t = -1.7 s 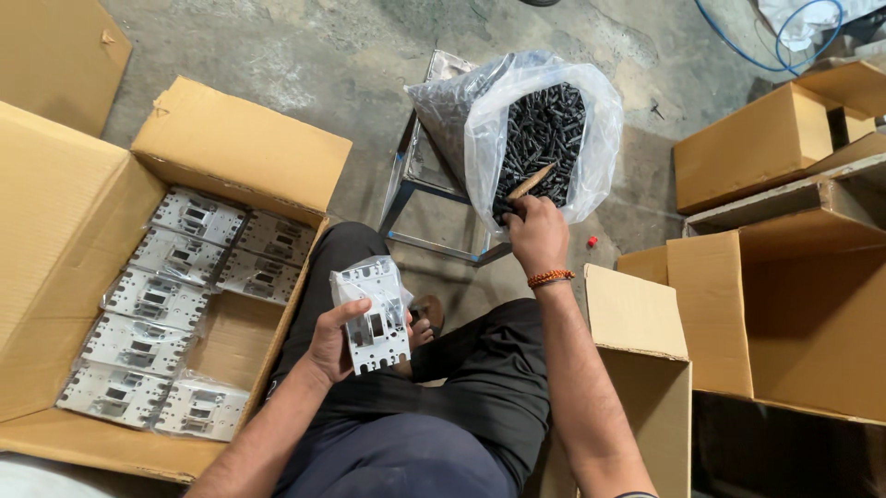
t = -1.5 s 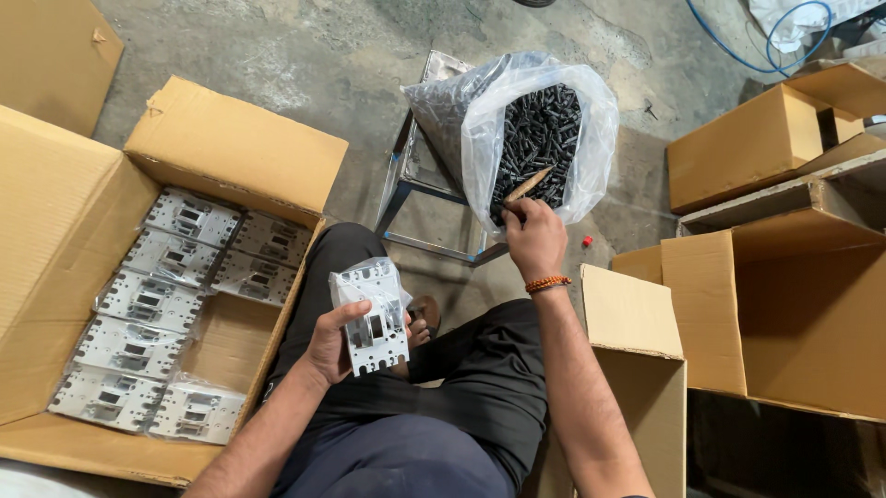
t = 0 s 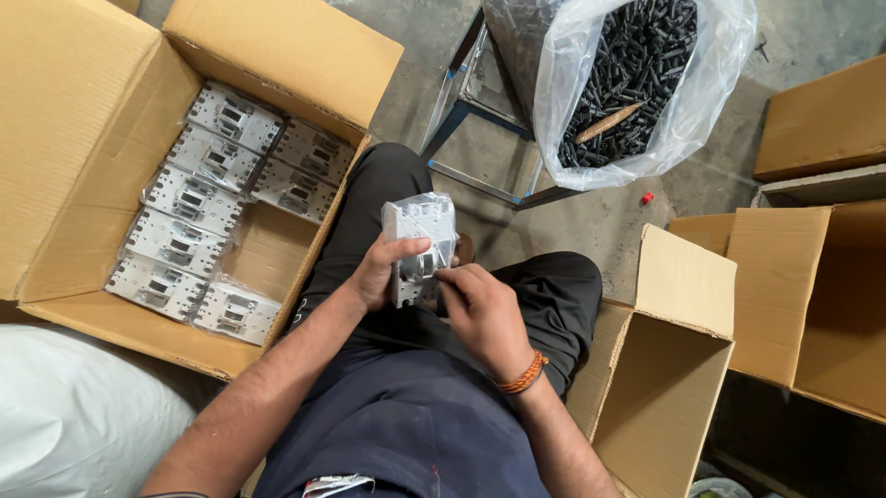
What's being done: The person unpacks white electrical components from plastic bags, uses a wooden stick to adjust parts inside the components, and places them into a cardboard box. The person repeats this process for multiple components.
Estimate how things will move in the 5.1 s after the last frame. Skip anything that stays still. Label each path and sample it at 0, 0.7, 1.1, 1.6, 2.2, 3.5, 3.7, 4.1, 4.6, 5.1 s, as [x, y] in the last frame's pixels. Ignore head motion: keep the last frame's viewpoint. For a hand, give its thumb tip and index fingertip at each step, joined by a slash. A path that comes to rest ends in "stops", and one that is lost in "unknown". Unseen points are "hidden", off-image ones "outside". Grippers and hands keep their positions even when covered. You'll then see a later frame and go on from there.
white electrical component: [421, 253] [415, 248] [415, 247] [417, 244] [416, 247] [413, 241] [414, 239] [431, 232] [475, 248] [504, 253]
pointed wooden stick: [608, 123] [619, 109] [638, 111] [497, 267] [478, 281] [573, 190] [616, 117] [607, 99] stops
small clear plastic bag: [419, 227] [412, 216] [411, 214] [412, 215] [413, 218] [409, 210] [409, 207] [416, 202] [468, 214] [502, 219]
left hand: [423, 244]/[444, 232] [410, 231]/[447, 235] [410, 230]/[447, 233] [411, 227]/[445, 232] [412, 230]/[445, 231] [408, 226]/[441, 225] [408, 224]/[440, 217] [417, 216]/[446, 210] [479, 244]/[439, 184] [506, 256]/[482, 215]
right hand: [443, 286]/[443, 274] [589, 116]/[605, 126] [626, 140]/[630, 138] [517, 261]/[515, 253] [479, 286]/[480, 261] [585, 204]/[592, 208] [603, 160]/[621, 144] [499, 276]/[492, 253] [504, 284]/[506, 257] [511, 291]/[532, 267]

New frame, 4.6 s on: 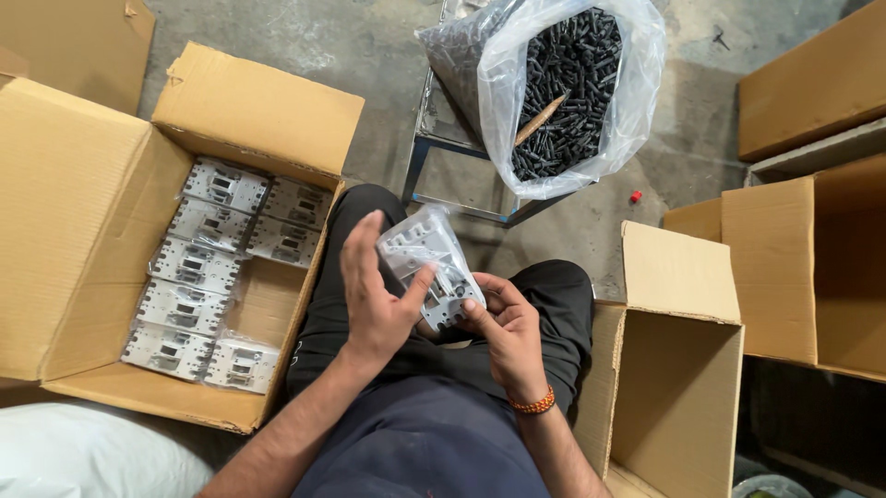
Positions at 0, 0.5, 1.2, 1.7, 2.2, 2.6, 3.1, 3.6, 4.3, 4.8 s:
white electrical component: [433, 274] [460, 273] [463, 277] [463, 278] [476, 307] [474, 305] [479, 304] [448, 316] [428, 324] [573, 327]
small clear plastic bag: [421, 243] [452, 242] [452, 248] [442, 250] [463, 295] [469, 294] [476, 301] [452, 303] [426, 320] [571, 326]
left hand: [432, 269]/[386, 222] [462, 276]/[434, 242] [438, 275]/[435, 262] [461, 291]/[460, 276] [458, 284]/[462, 279] [450, 293]/[449, 283] [449, 292]/[453, 290] [463, 335]/[458, 296] [435, 304]/[427, 298] [372, 265]/[369, 265]
right hand: [469, 303]/[470, 277] [473, 308]/[489, 282] [475, 310]/[499, 299] [477, 309]/[506, 279] [502, 308]/[521, 286] [505, 311]/[502, 291] [515, 348]/[519, 273] [466, 291]/[443, 294] [445, 321]/[443, 302] [613, 329]/[605, 311]

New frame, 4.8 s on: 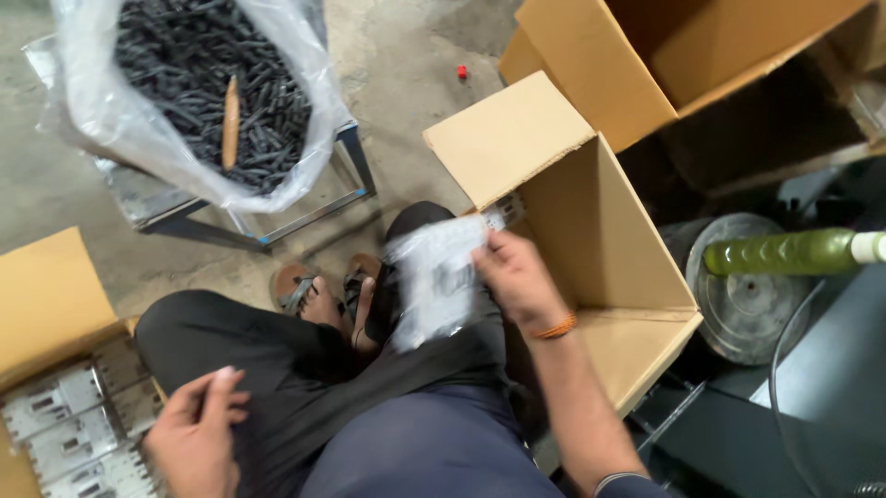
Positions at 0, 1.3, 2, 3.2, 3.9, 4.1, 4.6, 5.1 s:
white electrical component: [440, 279] [520, 226] [519, 219] hidden hidden hidden hidden hidden
white electrical component: outside outside outside outside [207, 490] [128, 480] [244, 401] [303, 351]
small clear plastic bag: outside outside outside outside [216, 474] [135, 481] [244, 402] [283, 342]
small clear plastic bag: [438, 279] [520, 226] [519, 219] hidden hidden hidden hidden hidden
left hand: [229, 377]/[230, 376] [208, 375]/[194, 397] [211, 388]/[205, 415] [189, 420]/[189, 417] [223, 491]/[213, 487] [148, 477]/[134, 476] [224, 408]/[199, 391] [172, 403]/[140, 392]
right hand: [472, 253]/[459, 240] [526, 231]/[530, 234] [517, 230]/[519, 221] [483, 197]/[483, 196] [357, 317]/[356, 318] [355, 319]/[354, 318] [293, 381]/[280, 353] [343, 343]/[335, 327]

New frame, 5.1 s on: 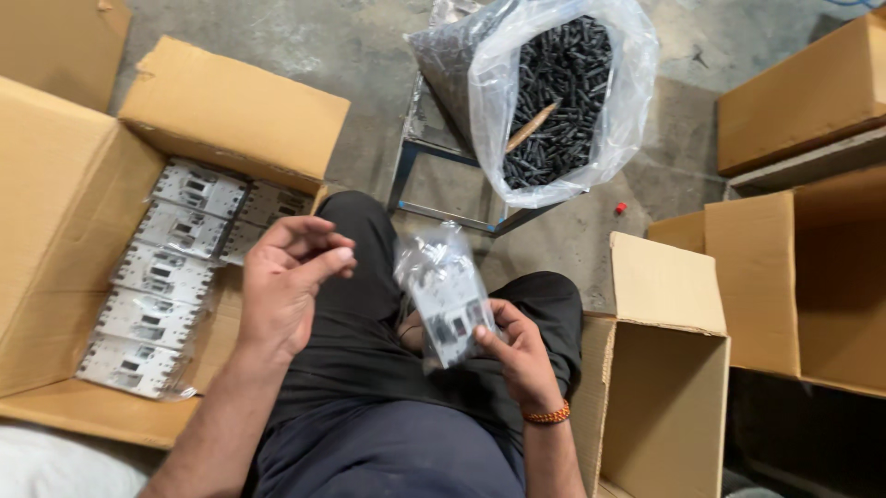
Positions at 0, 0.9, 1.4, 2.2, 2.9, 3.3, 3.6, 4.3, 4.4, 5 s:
white electrical component: [450, 307] [412, 305] [411, 310] [430, 317] [460, 330] [449, 357] [437, 340] [402, 285] stops
small clear plastic bag: [442, 288] [431, 300] [436, 313] [451, 316] [388, 281] [359, 338] [394, 392] [383, 349] [382, 350] [389, 345]
left hand: [353, 261]/[340, 233] [395, 293]/[402, 273] [395, 284]/[400, 270] [386, 270]/[416, 282] [334, 249]/[338, 254] [382, 279]/[389, 281] [423, 368]/[449, 321] [397, 324]/[420, 287] [397, 324]/[419, 286] [396, 330]/[418, 277]
right hand: [477, 327]/[473, 310] [479, 328]/[488, 317] [494, 337]/[473, 317] [478, 335]/[469, 306] [508, 341]/[499, 312] [500, 352]/[484, 321] [482, 311]/[467, 286] [524, 138]/[530, 124] [531, 133]/[533, 117] [478, 271]/[473, 259]

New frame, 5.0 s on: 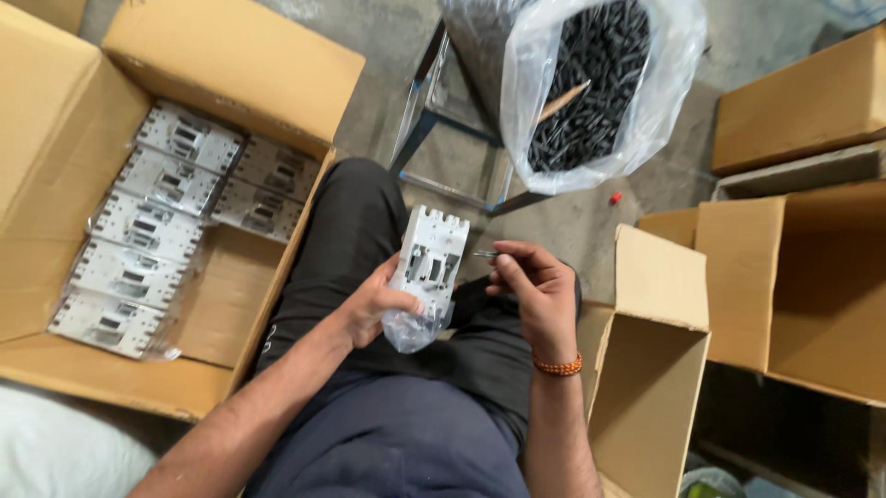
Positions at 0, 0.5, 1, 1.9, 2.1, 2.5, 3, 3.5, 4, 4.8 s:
pointed wooden stick: [562, 101] [562, 101] [562, 101] [569, 93] [581, 149] [503, 277] [487, 290] [479, 297] [486, 294] [575, 169]
small black plastic pin: [486, 253] [452, 292] [446, 295] hidden hidden hidden hidden hidden hidden hidden
right hand: [505, 258]/[500, 246] [465, 301]/[466, 289] [452, 297]/[453, 291] [554, 123]/[554, 129] [591, 171]/[592, 166] [531, 273]/[528, 265] [492, 292]/[504, 276] [478, 302]/[478, 281] [485, 287]/[498, 286] [594, 190]/[600, 196]

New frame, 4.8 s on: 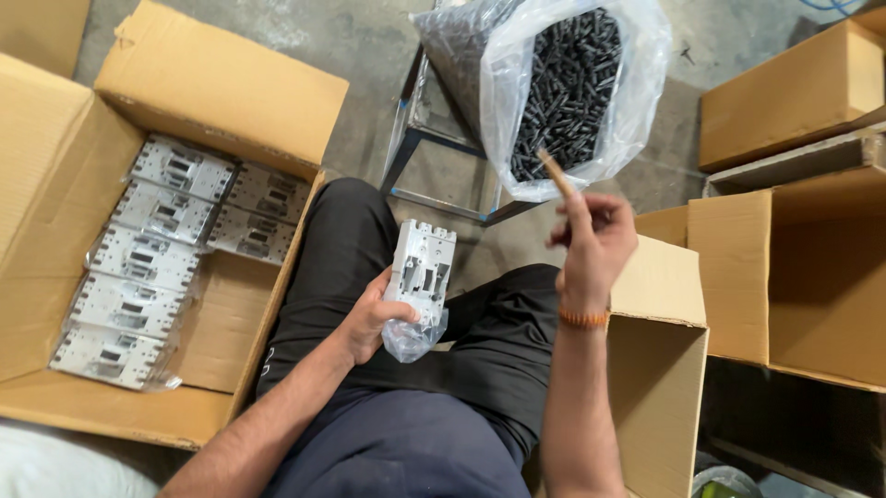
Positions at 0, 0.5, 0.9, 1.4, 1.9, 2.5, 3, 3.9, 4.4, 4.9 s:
white electrical component: [422, 274] [440, 295] [452, 326] [494, 319] [491, 337] [482, 323] [505, 333] [502, 338] [502, 355] [525, 307]
pointed wooden stick: [558, 177] [559, 129] stops
small clear plastic bag: [413, 336] [413, 356] [416, 372] [429, 321] [430, 274] [449, 282] [489, 283] [462, 301] [459, 267] [452, 290]
left hand: [412, 316]/[427, 272] [418, 338]/[443, 295] [432, 361]/[463, 321] [406, 263]/[413, 255] [364, 222]/[373, 231] [400, 254]/[401, 241] [422, 263]/[430, 257] [450, 276]/[435, 271] [436, 255]/[439, 246] [447, 261]/[443, 258]
right hand: [577, 196]/[584, 201] [459, 290]/[464, 244] [468, 334]/[469, 288] [515, 324]/[527, 302] [507, 338]/[517, 298] [490, 336]/[499, 282] [527, 328]/[524, 314] [491, 337]/[482, 326] [500, 341]/[519, 312] [543, 341]/[565, 305]

